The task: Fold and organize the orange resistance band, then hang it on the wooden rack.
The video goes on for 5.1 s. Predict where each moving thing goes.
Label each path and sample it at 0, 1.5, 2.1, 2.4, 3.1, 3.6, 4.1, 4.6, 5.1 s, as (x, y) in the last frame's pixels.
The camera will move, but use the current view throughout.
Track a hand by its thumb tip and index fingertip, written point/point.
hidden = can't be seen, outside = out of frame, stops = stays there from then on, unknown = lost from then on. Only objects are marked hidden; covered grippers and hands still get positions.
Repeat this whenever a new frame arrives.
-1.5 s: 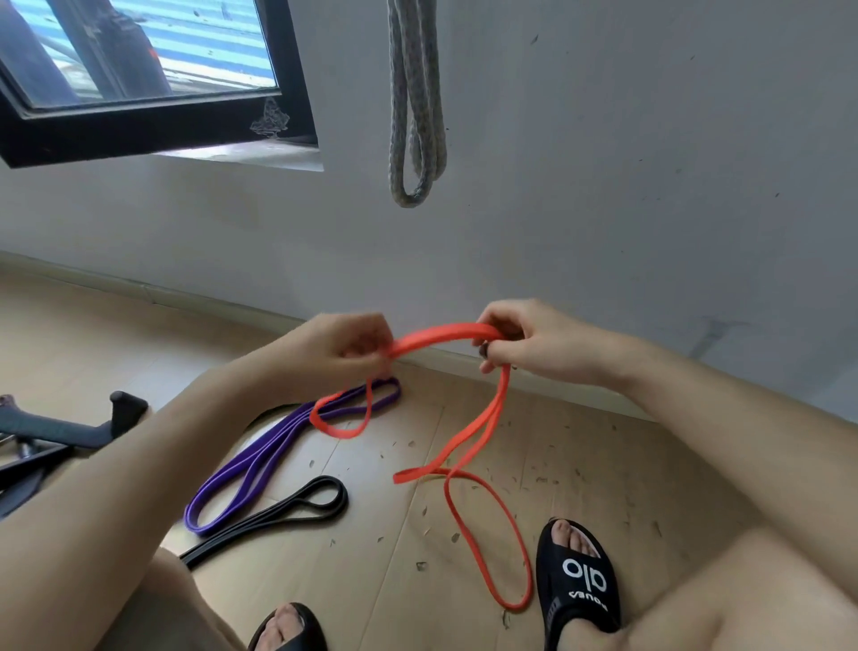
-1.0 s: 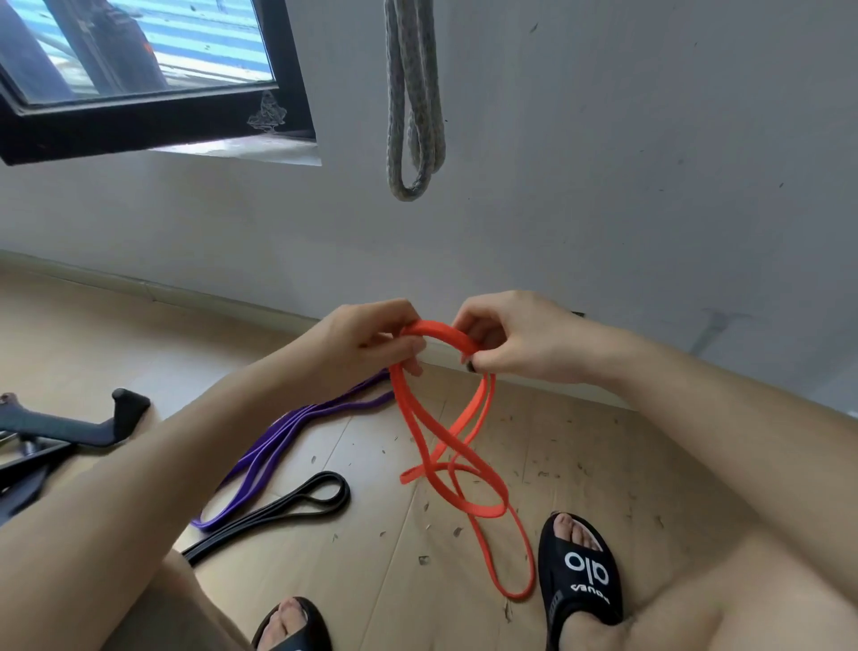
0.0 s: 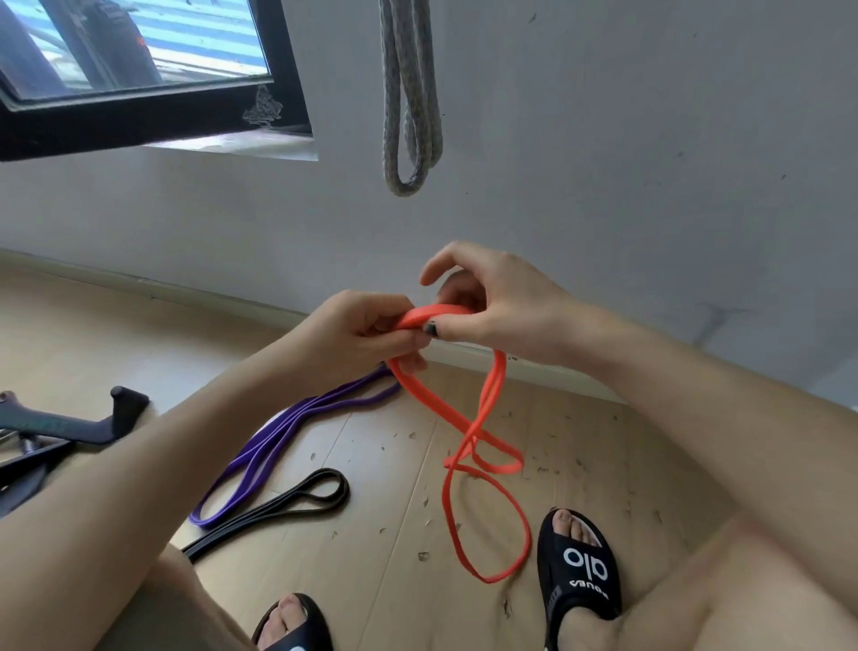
orange resistance band: (445, 311) (448, 300) (444, 319) (445, 308) (441, 297) (430, 310) (440, 307) (450, 318) (454, 329)
left hand: (420, 337)/(418, 342) (413, 337)/(419, 339) (415, 340)/(412, 348) (415, 334)/(412, 337) (433, 349)/(438, 345) (466, 357)/(484, 340) (497, 366)/(502, 360) (485, 345)/(489, 348) (470, 369)/(468, 359)
right hand: (424, 326)/(422, 286) (486, 322)/(475, 311) (468, 342)/(454, 322) (453, 324)/(453, 326) (433, 312)/(432, 286) (434, 284)/(439, 276) (436, 251)/(444, 250) (489, 209)/(491, 209) (490, 209)/(495, 208)

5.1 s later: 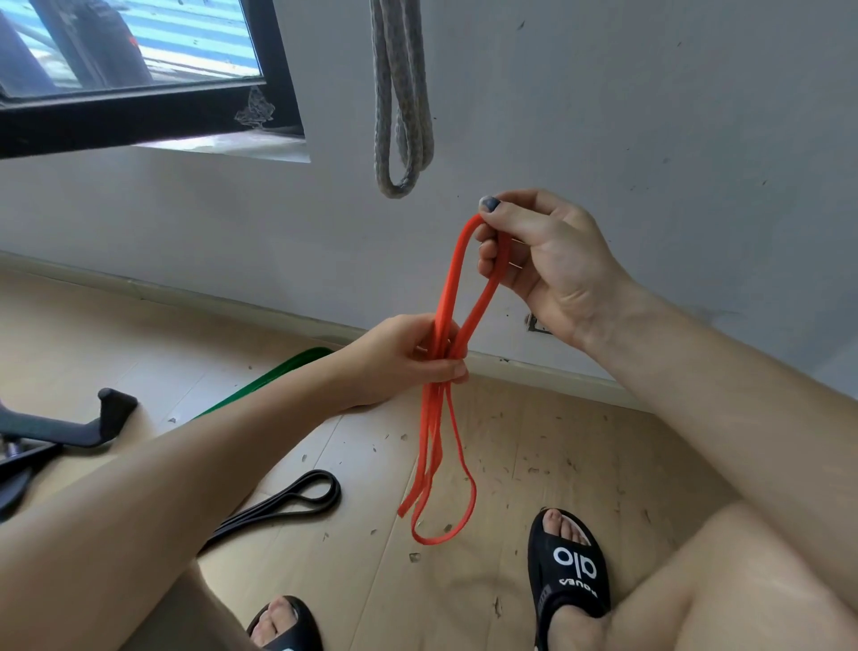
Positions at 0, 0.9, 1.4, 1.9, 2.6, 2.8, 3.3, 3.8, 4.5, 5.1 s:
orange resistance band: (444, 329) (436, 345) (425, 337) (425, 355) (431, 340) (423, 346) (431, 332) (444, 319) stops
left hand: (460, 369)/(458, 359) (435, 366)/(417, 364) (424, 351)/(416, 354) (422, 374)/(414, 372) (427, 369)/(419, 362) (429, 386)/(430, 373) (418, 389)/(415, 378) (402, 370)/(394, 363) (395, 378)/(392, 366) (390, 365)/(383, 363)
right hand: (479, 211)/(484, 210) (544, 207)/(553, 199) (541, 303)/(525, 303) (432, 379)/(404, 351) (452, 334)/(447, 332) (442, 341)/(440, 338) (472, 297)/(465, 294) (518, 282)/(510, 282) (506, 279)/(498, 280) (510, 280)/(502, 281)

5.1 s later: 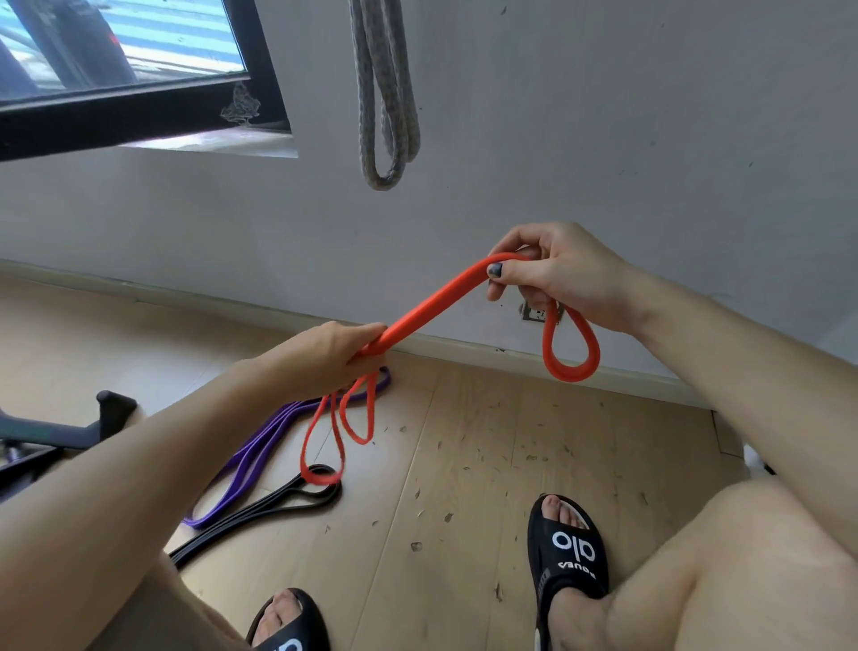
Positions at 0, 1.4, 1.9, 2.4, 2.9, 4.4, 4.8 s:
orange resistance band: (436, 303) (441, 291) (448, 302) (453, 322) (440, 344) (409, 351) (429, 305)
left hand: (383, 357)/(376, 356) (386, 356)/(376, 351) (385, 354)/(373, 350) (380, 367)/(366, 367) (428, 359)/(417, 363) (385, 369)/(376, 377) (392, 303)/(375, 317)
right hand: (497, 268)/(490, 270) (524, 242)/(516, 247) (531, 258)/(522, 259) (550, 296)/(539, 301) (520, 423)/(490, 406) (432, 369)/(446, 388) (475, 348)/(483, 359)

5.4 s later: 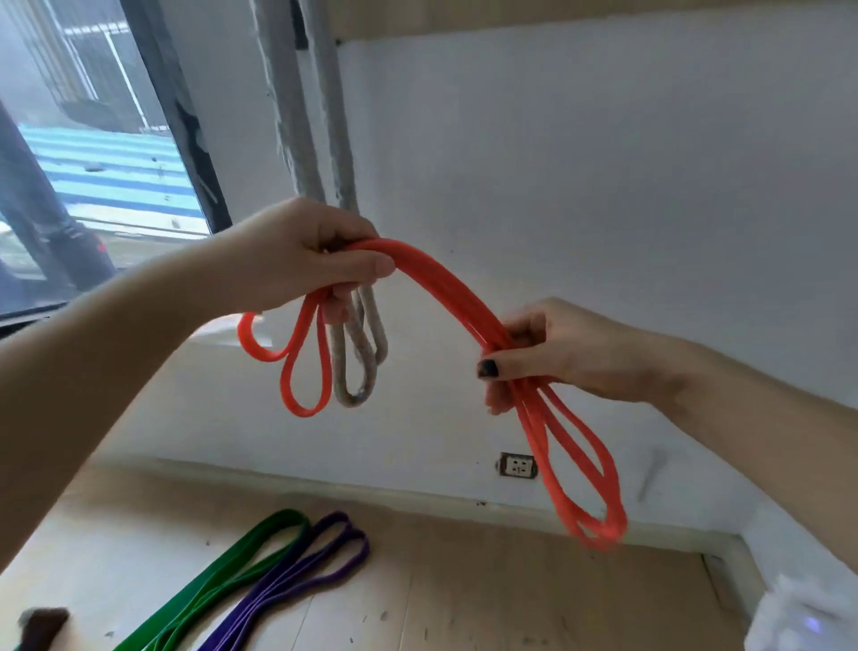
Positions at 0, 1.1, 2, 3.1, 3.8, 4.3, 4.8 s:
orange resistance band: (436, 282) outside outside outside outside outside outside
left hand: (392, 262)/(387, 273) outside outside outside outside outside outside
right hand: (481, 369)/(482, 374) outside outside outside outside outside outside

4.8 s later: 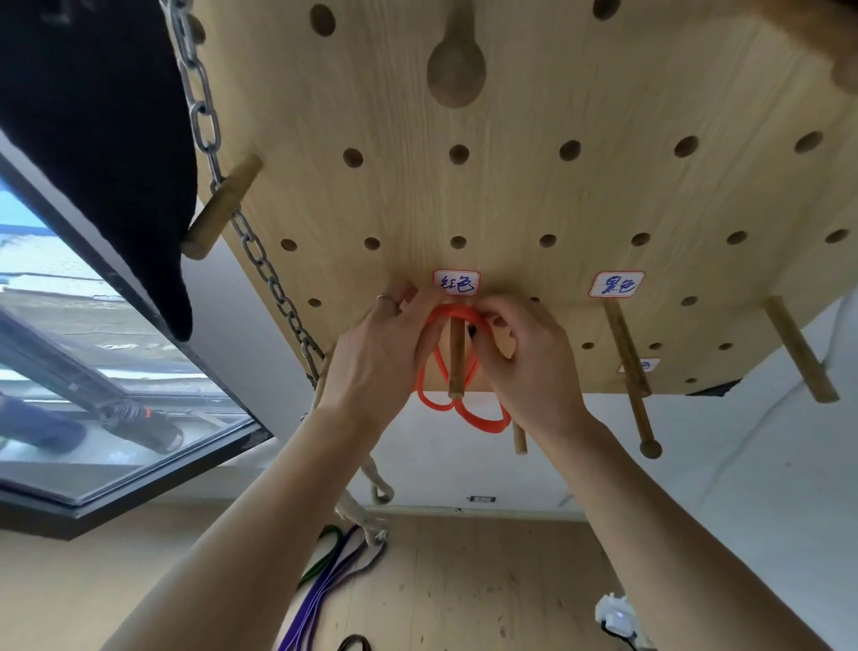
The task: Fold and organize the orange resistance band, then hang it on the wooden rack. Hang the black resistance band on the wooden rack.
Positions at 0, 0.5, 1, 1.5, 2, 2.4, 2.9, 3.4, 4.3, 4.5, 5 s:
black resistance band: (354, 642) (354, 642) (354, 642) (354, 642) (354, 642) (354, 642) (354, 642) outside (419, 612) (500, 584) (660, 482)
left hand: (442, 316)/(444, 295) (451, 306)/(449, 290) (448, 307)/(458, 287) (441, 318)/(446, 284) (370, 540)/(366, 532) (337, 647)/(334, 633) outside outside (421, 587)/(410, 579) (469, 556)/(462, 538) (598, 478)/(587, 462)
right hand: (475, 318)/(474, 305) (478, 306)/(479, 301) (481, 301)/(475, 300) (553, 324)/(543, 304) (444, 533)/(440, 522) (391, 629)/(384, 620) outside/(343, 645) outside (451, 563)/(449, 553) (524, 544)/(529, 527) (669, 482)/(656, 438)

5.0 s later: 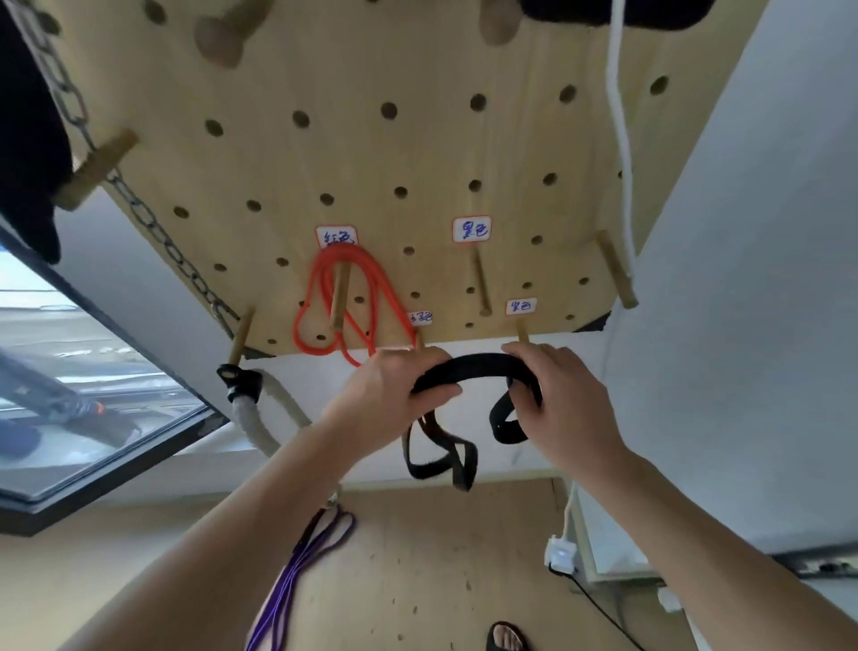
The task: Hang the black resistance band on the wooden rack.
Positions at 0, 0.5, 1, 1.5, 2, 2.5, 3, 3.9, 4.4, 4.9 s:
black resistance band: (469, 365) (487, 265) (490, 245) (487, 257) (486, 247) (482, 248) (468, 251) stops
left hand: (454, 384)/(449, 375) (469, 292)/(471, 270) (483, 254)/(492, 237) (476, 263)/(483, 244) (470, 249)/(464, 239) (451, 279)/(461, 247) (437, 315)/(417, 277) (458, 293)/(449, 292) (476, 293)/(471, 300) (462, 311)/(458, 314)
right hand: (515, 384)/(504, 350) (544, 281)/(531, 267) (546, 276)/(543, 263) (542, 301)/(536, 286) (531, 305)/(528, 286) (507, 292)/(521, 268) (495, 283)/(505, 269) (497, 276)/(503, 265) stops

